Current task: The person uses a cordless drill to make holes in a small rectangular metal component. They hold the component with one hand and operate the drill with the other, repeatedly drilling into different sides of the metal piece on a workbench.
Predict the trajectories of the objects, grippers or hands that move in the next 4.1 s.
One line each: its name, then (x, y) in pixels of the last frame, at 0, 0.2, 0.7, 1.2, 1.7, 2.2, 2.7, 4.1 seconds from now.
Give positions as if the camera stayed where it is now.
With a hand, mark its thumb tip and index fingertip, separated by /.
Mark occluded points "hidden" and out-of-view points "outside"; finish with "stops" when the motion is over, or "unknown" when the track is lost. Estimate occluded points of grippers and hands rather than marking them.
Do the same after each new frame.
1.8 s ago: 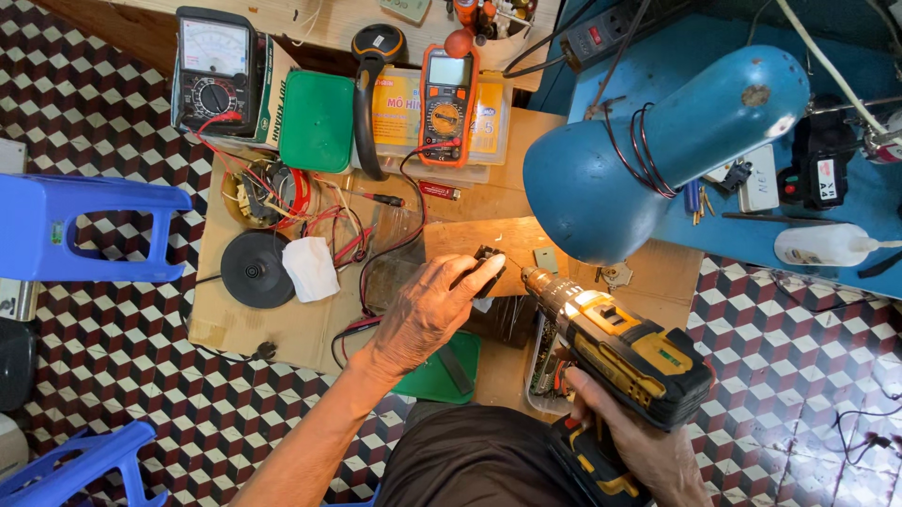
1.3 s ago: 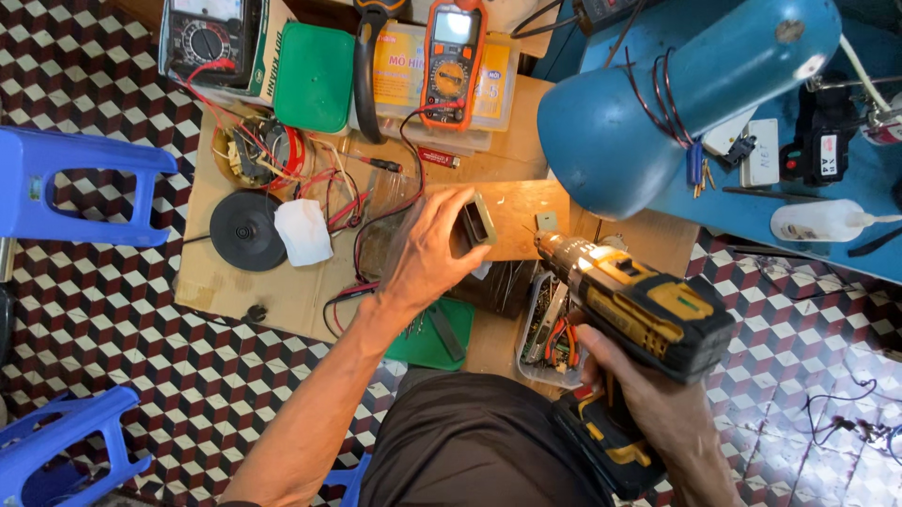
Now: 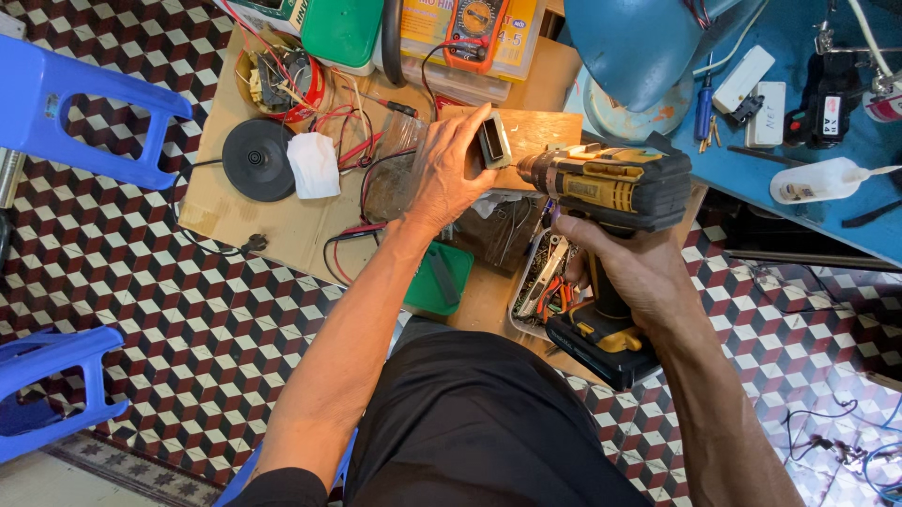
yellow and black cordless drill: (615, 187) (614, 185) (613, 186) (605, 183) (603, 181) (603, 180) (597, 148) (586, 139)
left hand: (492, 168)/(487, 103) (493, 168)/(487, 104) (491, 168)/(487, 103) (491, 167)/(487, 103) (495, 169)/(484, 101) (493, 167)/(484, 98) (468, 148)/(479, 90) (498, 163)/(481, 97)
right hand: (560, 224)/(565, 210) (560, 223)/(564, 205) (559, 222)/(563, 211) (555, 222)/(564, 209) (553, 220)/(564, 213) (554, 219)/(563, 206) (556, 200)/(562, 178) (549, 204)/(555, 189)

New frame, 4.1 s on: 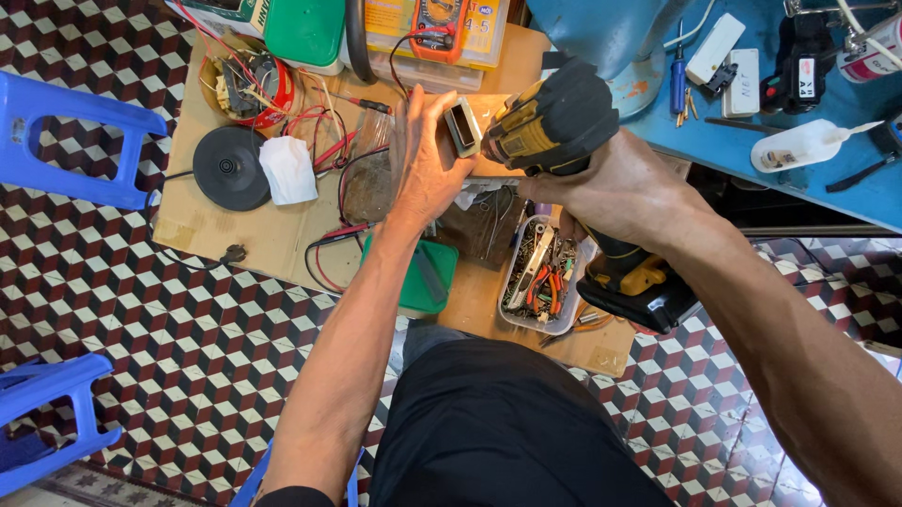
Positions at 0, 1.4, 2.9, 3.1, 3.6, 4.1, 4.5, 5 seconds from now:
yellow and black cordless drill: (552, 124) (556, 126) (545, 119) (546, 117) (528, 104) (532, 111) (574, 129) (561, 131)
left hand: (473, 159)/(449, 93) (474, 155)/(446, 93) (471, 159)/(447, 90) (462, 167)/(444, 92) (462, 142)/(439, 87) (463, 141)/(440, 89) (467, 142)/(442, 89) (465, 152)/(436, 83)
right hand: (522, 192)/(528, 177) (522, 195)/(531, 176) (520, 191)/(530, 171) (516, 187)/(522, 170) (502, 178)/(505, 152) (500, 178)/(507, 157) (535, 197)/(543, 164) (523, 192)/(527, 156)

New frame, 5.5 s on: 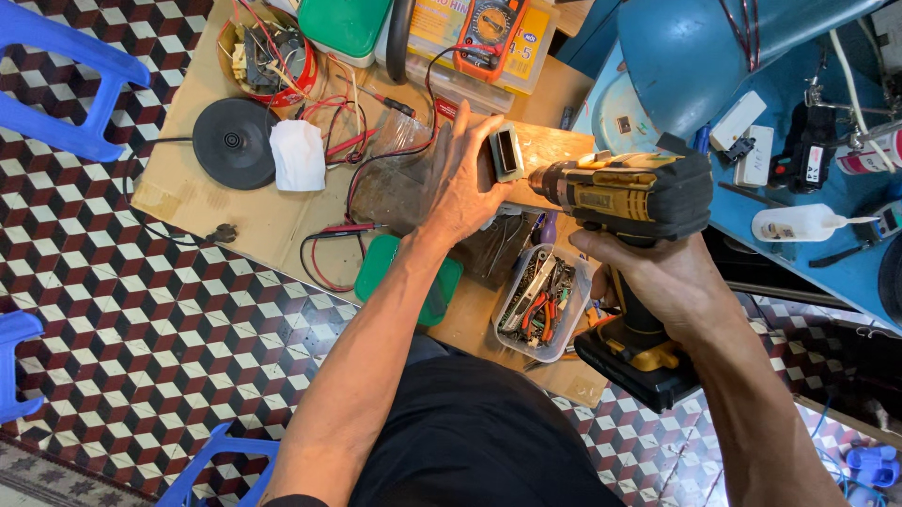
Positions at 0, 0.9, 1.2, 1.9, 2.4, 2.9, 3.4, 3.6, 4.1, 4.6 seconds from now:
yellow and black cordless drill: (630, 193) (625, 198) (623, 196) (620, 192) (624, 171) (606, 172) (614, 166) (603, 179) stops
right hand: (575, 238)/(581, 201) (576, 245)/(584, 218) (574, 243)/(584, 223) (574, 241)/(573, 205) (559, 218)/(565, 178) (563, 223)/(571, 201) (566, 221)/(570, 194) (554, 229)/(552, 188) (561, 230)/(581, 234) (567, 225)/(572, 203)

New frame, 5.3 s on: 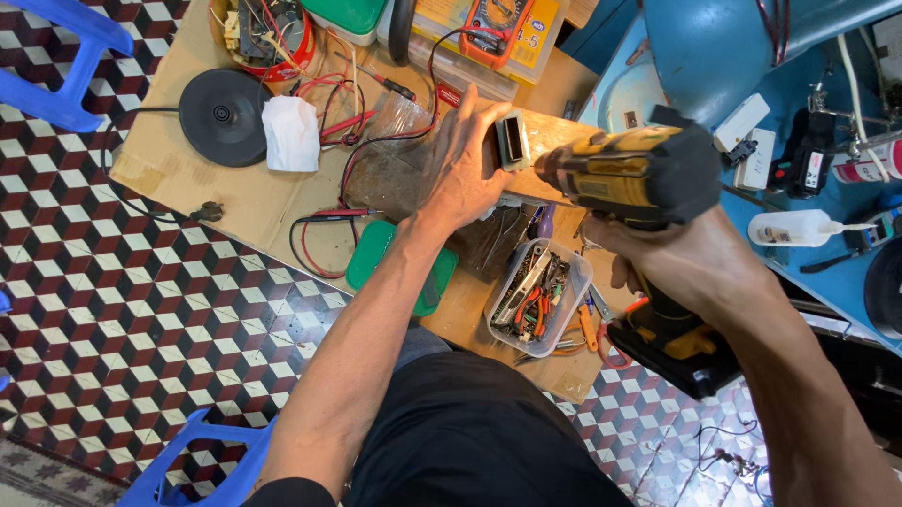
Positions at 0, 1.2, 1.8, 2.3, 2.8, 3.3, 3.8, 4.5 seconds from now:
yellow and black cordless drill: (631, 175) (667, 371) (642, 371) (641, 365) (651, 358) (688, 253) (662, 200) (690, 209)
small hollow rectangular metal component: (512, 141) (533, 156) (533, 156) (533, 156) (533, 156) (522, 159) (517, 152) (529, 158)
left hand: (513, 172)/(503, 102) (612, 264)/(628, 265) (649, 429)/(636, 340) (650, 442)/(652, 359) (536, 282)/(532, 261) (521, 191)/(529, 115) (511, 180)/(524, 118) (520, 175)/(537, 126)
right hand: (583, 227)/(571, 170) (608, 375)/(610, 352) (590, 386)/(629, 359) (589, 374)/(646, 333) (601, 375)/(600, 360) (632, 282)/(631, 275) (609, 232)/(616, 211) (636, 235)/(638, 214)

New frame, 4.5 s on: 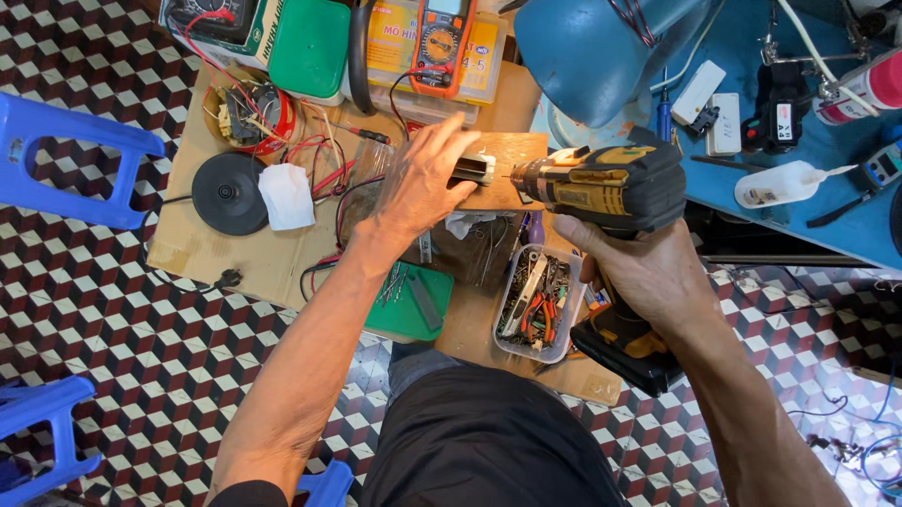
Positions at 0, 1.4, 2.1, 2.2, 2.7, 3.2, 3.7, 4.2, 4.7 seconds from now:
yellow and black cordless drill: (609, 187) (583, 184) (574, 186) (573, 186) (572, 185) (569, 184) (557, 177) stops
right hand: (557, 222)/(566, 201) (536, 227)/(549, 207) (523, 225)/(537, 206) (523, 226)/(538, 202) (525, 230)/(537, 198) (519, 228)/(535, 205) (511, 223)/(512, 184) (513, 226)/(517, 189) (509, 232)/(526, 206)

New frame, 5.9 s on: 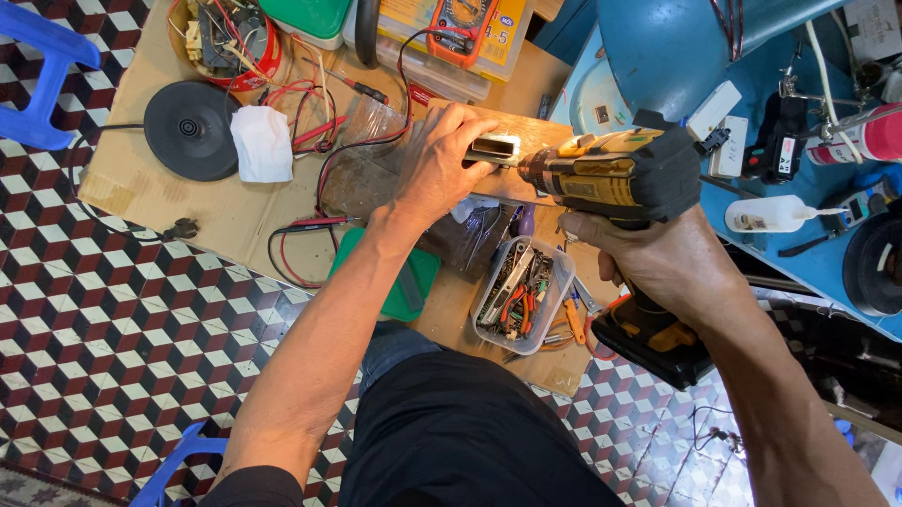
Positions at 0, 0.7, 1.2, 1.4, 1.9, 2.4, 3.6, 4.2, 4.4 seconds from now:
right hand: (562, 223)/(575, 202) (558, 222)/(567, 194) (558, 223)/(567, 188) (555, 221)/(562, 185) (555, 222)/(563, 187) (556, 222)/(565, 192) (552, 219)/(563, 195) (551, 221)/(563, 180) (562, 225)/(572, 195)

